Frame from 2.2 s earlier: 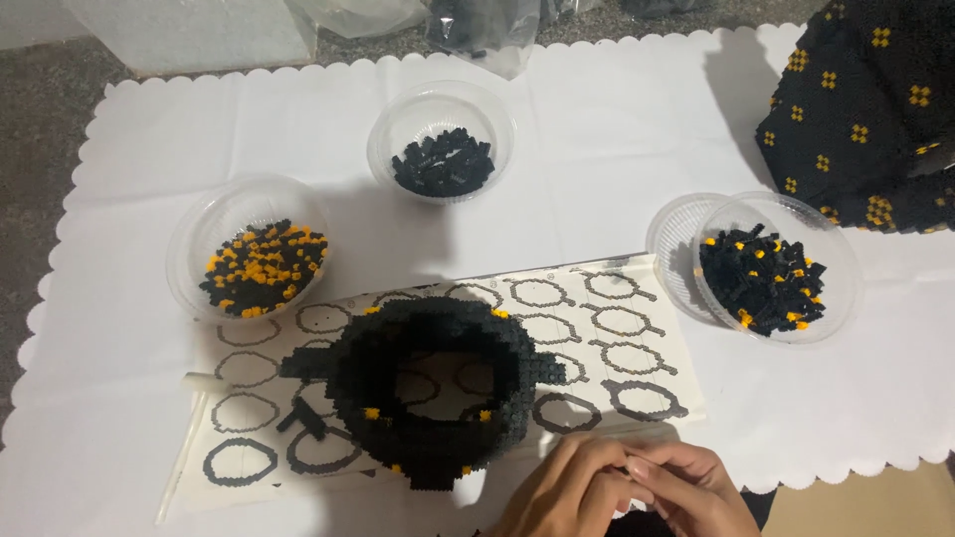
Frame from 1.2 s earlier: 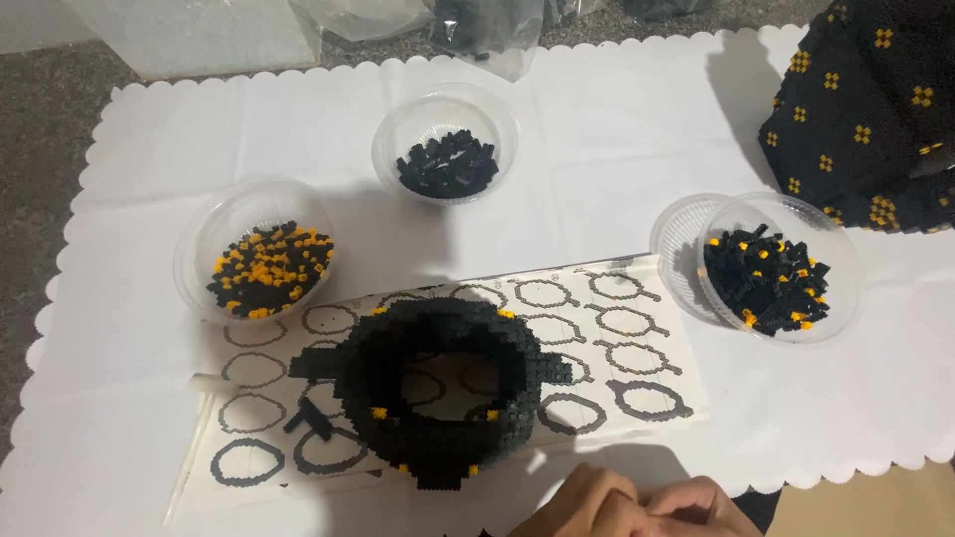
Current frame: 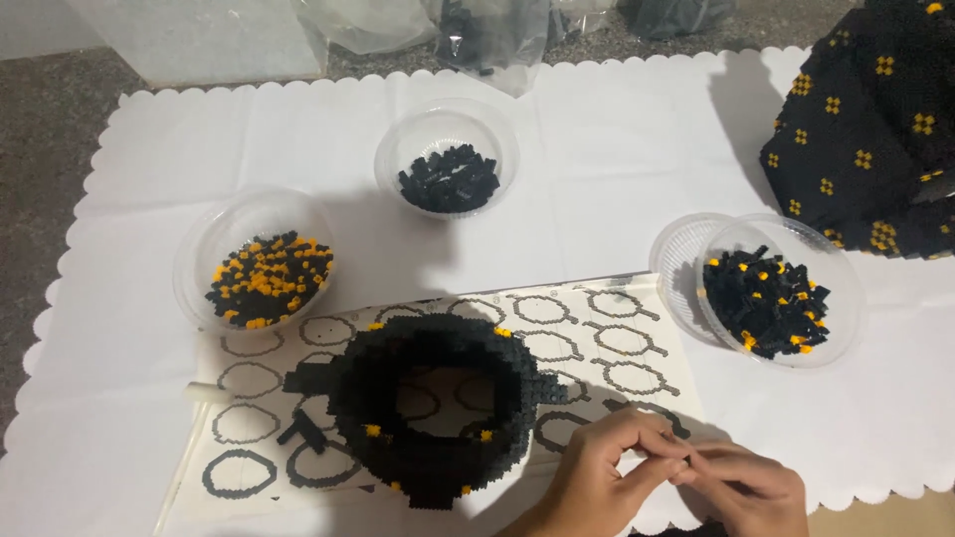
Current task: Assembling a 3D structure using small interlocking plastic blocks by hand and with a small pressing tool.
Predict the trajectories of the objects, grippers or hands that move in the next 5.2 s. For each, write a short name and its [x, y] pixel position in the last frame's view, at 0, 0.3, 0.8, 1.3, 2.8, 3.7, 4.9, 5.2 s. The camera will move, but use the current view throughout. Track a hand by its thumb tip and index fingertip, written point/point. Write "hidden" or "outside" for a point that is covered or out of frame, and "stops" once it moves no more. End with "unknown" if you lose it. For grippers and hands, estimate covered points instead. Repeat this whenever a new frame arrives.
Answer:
long black brick strip: hidden hidden [767, 476] [639, 406] [545, 363] [540, 362] stops
short black brick: hidden hidden [677, 423] [620, 375] [620, 375] [620, 375] hidden hidden
left hand: [681, 458]/[679, 456] [696, 475]/[688, 474] [642, 448]/[662, 423] [564, 399]/[565, 381] [518, 365]/[518, 348] [511, 361]/[515, 345] [503, 365]/[513, 348] [503, 368]/[512, 349]
right hand: [683, 467]/[673, 468] [705, 494]/[695, 473] [770, 502]/[763, 450] [644, 418]/[655, 404] [568, 397]/[568, 377] [568, 395]/[568, 377] [571, 387]/[559, 374] [574, 387]/[557, 377]

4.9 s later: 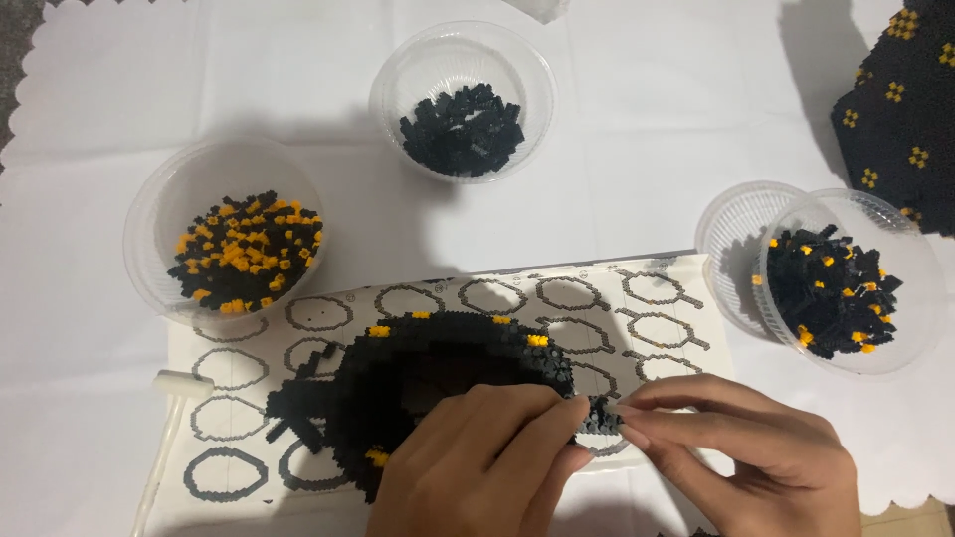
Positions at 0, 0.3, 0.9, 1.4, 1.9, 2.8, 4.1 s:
left hand: [580, 450]/[578, 404] [580, 456]/[578, 405] [585, 449]/[580, 405] [583, 455]/[578, 410] [558, 455]/[574, 410] [590, 437]/[557, 436] [568, 434]/[582, 453]
right hand: [635, 432]/[623, 417] [640, 434]/[622, 424] [644, 435]/[619, 427] [646, 444]/[624, 440] [651, 451]/[629, 446] [660, 459]/[634, 460] [664, 486]/[628, 440]

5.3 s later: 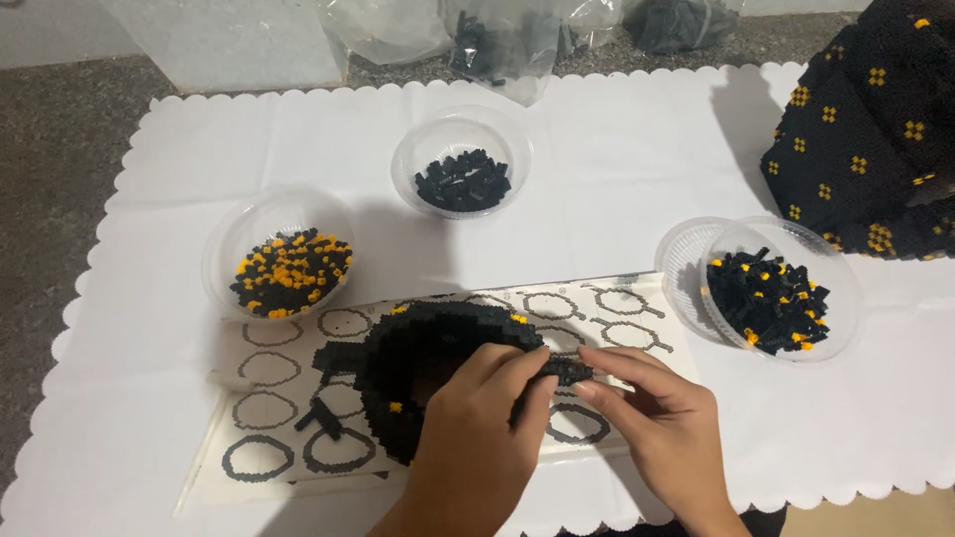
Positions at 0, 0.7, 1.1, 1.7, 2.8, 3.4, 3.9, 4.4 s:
small white plastic hammer: [210, 431] [210, 431] [210, 431] [210, 431] [465, 375] [209, 421] stops
left hand: [545, 380]/[547, 350] [532, 393]/[542, 351] [543, 382]/[554, 356] [274, 403]/[279, 378] [460, 439]/[504, 345] [236, 397]/[228, 381] [541, 395]/[532, 371] [538, 393]/[522, 373]
right hand: [582, 394]/[582, 357] [583, 394]/[584, 357] [583, 394]/[584, 358] [586, 394]/[586, 360] [584, 395]/[584, 352] [557, 394]/[542, 354] [564, 380]/[554, 357] [563, 376]/[553, 361]

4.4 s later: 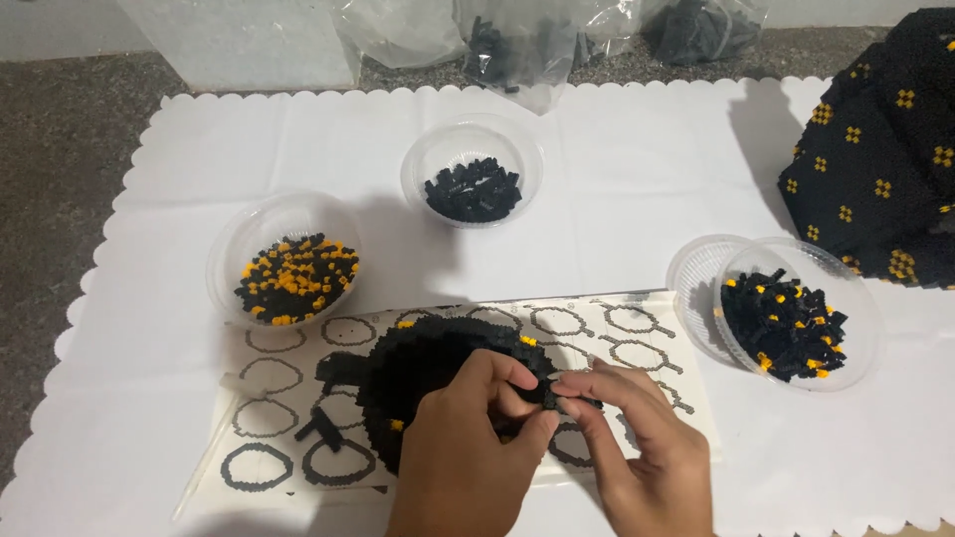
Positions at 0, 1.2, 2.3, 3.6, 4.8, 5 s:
small white plastic hammer: [212, 437] [212, 437] [633, 478] [617, 382] [621, 383] [604, 383]
long black brick strip: [564, 388] [564, 387] [620, 358] stops
left hand: [544, 420]/[529, 398] [547, 425]/[514, 394] [606, 506]/[627, 452] [594, 453]/[609, 380] [641, 465]/[603, 384] [592, 459]/[598, 396]
right hand: [571, 405]/[562, 389] [591, 410]/[525, 354] [637, 369]/[629, 336] [641, 365]/[644, 316] [642, 368]/[638, 322] [641, 367]/[638, 323]

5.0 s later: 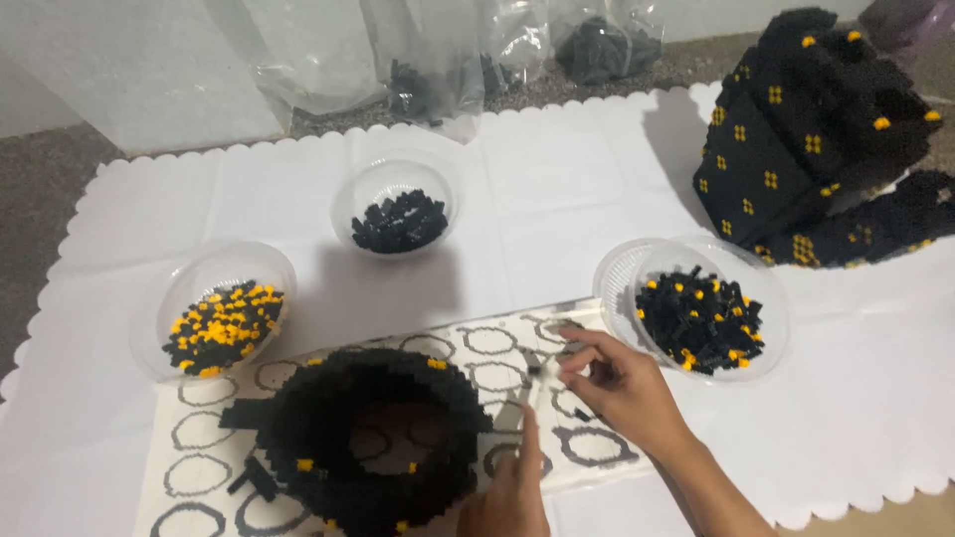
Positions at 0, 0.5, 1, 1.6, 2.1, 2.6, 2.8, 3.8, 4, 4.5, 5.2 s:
small white plastic hammer: [534, 400] [343, 452] [134, 508] stops
long black brick strip: [543, 371] [523, 362] [457, 402] [431, 373] [437, 375] [438, 376] [439, 376] [440, 377] [442, 378] [448, 391] [458, 395]
right hand: [565, 380]/[557, 337] [562, 379]/[567, 339] [511, 428]/[516, 369] [500, 430]/[508, 372] [503, 433]/[509, 373] [505, 433]/[511, 374] [506, 432]/[513, 374] [506, 436]/[508, 374] [506, 435]/[509, 372] [503, 462]/[504, 405] [486, 450]/[493, 403]

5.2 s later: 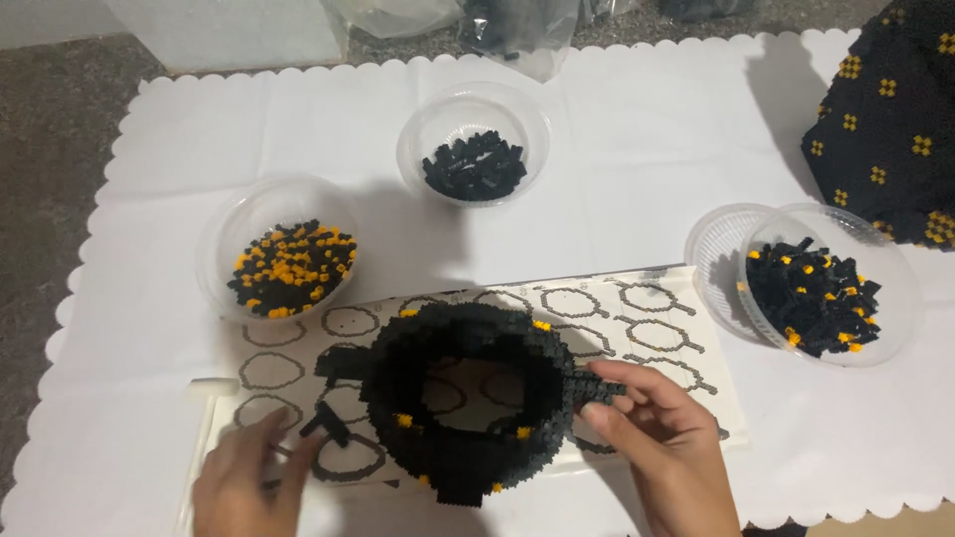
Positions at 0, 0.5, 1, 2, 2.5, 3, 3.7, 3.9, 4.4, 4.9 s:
small white plastic hammer: [198, 443] [197, 424] [340, 394] [553, 369] [543, 375] [582, 362] [572, 369] [576, 372] [565, 368] [536, 351]
left hand: [311, 439]/[288, 414] [247, 427]/[225, 406] [344, 465]/[335, 434] [495, 427]/[549, 365] [489, 434]/[542, 365] [536, 405]/[585, 346] [519, 411]/[574, 350] [521, 415]/[575, 349] [517, 426]/[567, 355] [549, 379]/[552, 351]
right hand: [588, 416]/[594, 368] [598, 382]/[596, 345] [609, 374]/[593, 341] [603, 384]/[591, 341] [618, 374]/[603, 344] [613, 387]/[610, 340] [601, 382]/[603, 339] [601, 383]/[603, 341] [601, 381]/[601, 341] [608, 385]/[603, 340]

